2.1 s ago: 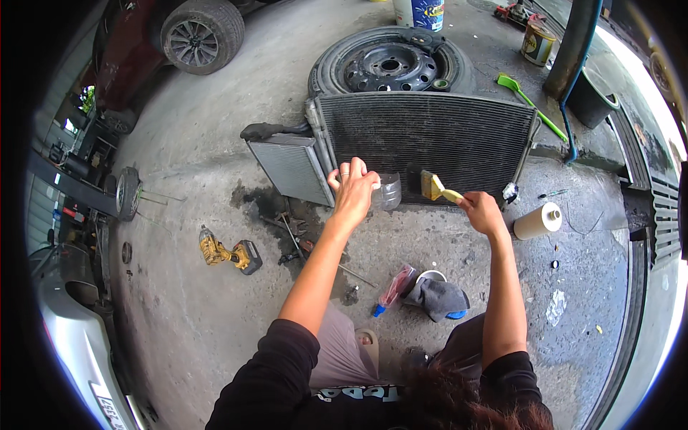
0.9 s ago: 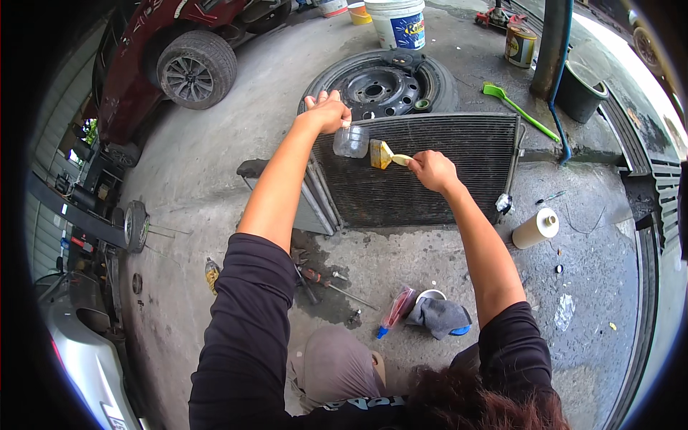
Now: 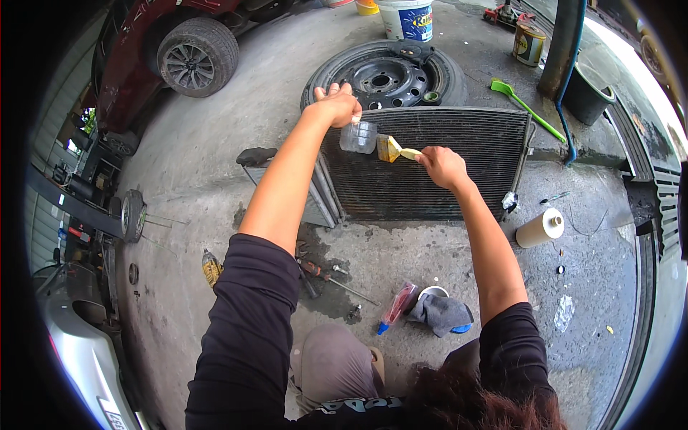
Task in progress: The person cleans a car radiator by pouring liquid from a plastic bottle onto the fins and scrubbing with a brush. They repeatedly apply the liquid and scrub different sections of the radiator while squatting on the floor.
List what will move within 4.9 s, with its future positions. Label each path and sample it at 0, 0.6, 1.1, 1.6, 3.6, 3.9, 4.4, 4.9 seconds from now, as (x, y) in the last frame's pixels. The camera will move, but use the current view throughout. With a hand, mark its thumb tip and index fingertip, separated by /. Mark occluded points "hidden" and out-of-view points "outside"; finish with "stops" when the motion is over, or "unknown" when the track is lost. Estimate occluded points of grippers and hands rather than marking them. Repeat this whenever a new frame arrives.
clear cut plastic bottle cup: (359, 137) (346, 211) (346, 211) (346, 209) (345, 207) (351, 203) (451, 180) (509, 131)
yellow-handled paintbrush: (396, 150) (392, 171) (396, 162) (393, 178) (356, 168) (512, 157) (524, 183) (516, 161)
left hand: (352, 124)/(354, 123) (327, 206)/(331, 207) (327, 210)/(332, 208) (328, 208)/(333, 206) (332, 202)/(331, 200) (335, 200)/(337, 199) (439, 165)/(441, 164) (499, 112)/(501, 116)
right hand: (417, 161)/(424, 164) (414, 170)/(423, 171) (418, 167)/(426, 167) (414, 179)/(423, 177) (376, 190)/(383, 189) (528, 179)/(529, 178) (533, 215)/(533, 213) (523, 188)/(519, 186)

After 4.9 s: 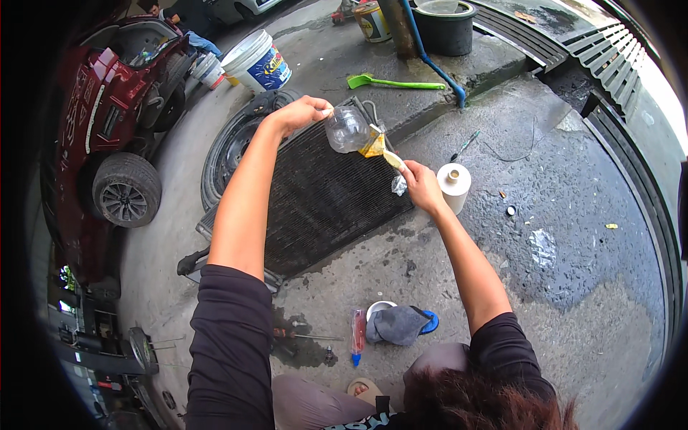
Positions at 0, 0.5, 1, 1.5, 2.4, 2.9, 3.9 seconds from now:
clear cut plastic bottle cup: (347, 128) (346, 117) (364, 126) (346, 132) (281, 294) (278, 295) (274, 291)
yellow-handled paintbrush: (380, 147) (379, 144) (384, 151) (406, 178) (394, 180) (411, 220) (390, 155)
left hand: (325, 120)/(331, 120) (324, 111)/(331, 112) (340, 118)/(348, 119) (329, 125)/(329, 126) (267, 294)/(267, 293) (260, 297)/(260, 294) (255, 296)/(255, 294)
right hand: (400, 168)/(399, 167) (399, 165)/(406, 173) (404, 165)/(409, 174) (422, 199)/(427, 203) (416, 205)/(423, 203) (425, 246)/(426, 226) (401, 190)/(406, 170)

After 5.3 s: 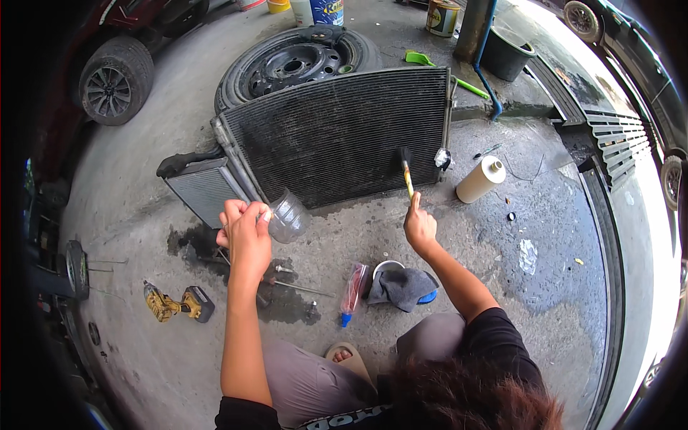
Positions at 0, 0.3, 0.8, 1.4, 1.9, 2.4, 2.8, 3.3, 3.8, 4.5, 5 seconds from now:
clear cut plastic bottle cup: (287, 217) (275, 226) (298, 227) (340, 153) (326, 127) (281, 219) (299, 255) (286, 245) (283, 227) (247, 237) (233, 240)
yellow-handled paintbrush: (407, 177) (413, 136) (398, 198) (374, 155) (386, 134) (381, 114) (391, 131) (381, 152) (407, 187) (423, 195) (298, 224)
left hand: (265, 218)/(265, 216) (255, 226)/(257, 223) (276, 229)/(282, 226) (345, 132)/(352, 133) (310, 119)/(312, 119) (261, 215)/(261, 215) (277, 249)/(280, 247) (266, 241)/(270, 240) (264, 232)/(266, 229) (231, 241)/(231, 239) (217, 246)/(218, 244)
right hand: (412, 209)/(420, 192) (418, 159)/(424, 161) (411, 215)/(414, 214) (398, 156)/(398, 157) (412, 150)/(410, 145) (413, 131)/(410, 123) (424, 146)/(418, 139) (415, 157)/(410, 153) (402, 211)/(411, 214) (417, 211)/(425, 216) (315, 241)/(317, 243)

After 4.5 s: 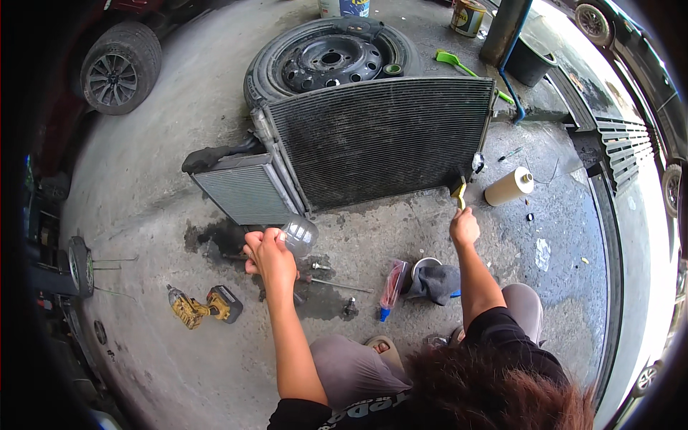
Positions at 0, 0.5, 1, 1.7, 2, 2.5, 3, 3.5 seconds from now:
clear cut plastic bottle cup: (298, 235) (281, 237) (293, 228) (296, 231) (290, 235) (292, 237) (305, 235) (375, 221)
yellow-handled paintbrush: (460, 195) (337, 218) (418, 175) (459, 135) (295, 173) (426, 104) (435, 126) (482, 208)
left hand: (280, 240)/(280, 238) (262, 245)/(263, 242) (281, 235)/(281, 229) (281, 236)/(281, 234) (286, 235)/(286, 235) (282, 237)/(283, 238) (288, 239)/(287, 236) (367, 218)/(368, 217)
right hand: (454, 209)/(460, 214) (355, 235)/(356, 237) (411, 198)/(413, 201) (448, 160)/(451, 164) (319, 189)/(322, 190) (425, 131)/(426, 134) (448, 145)/(448, 147) (498, 209)/(501, 210)

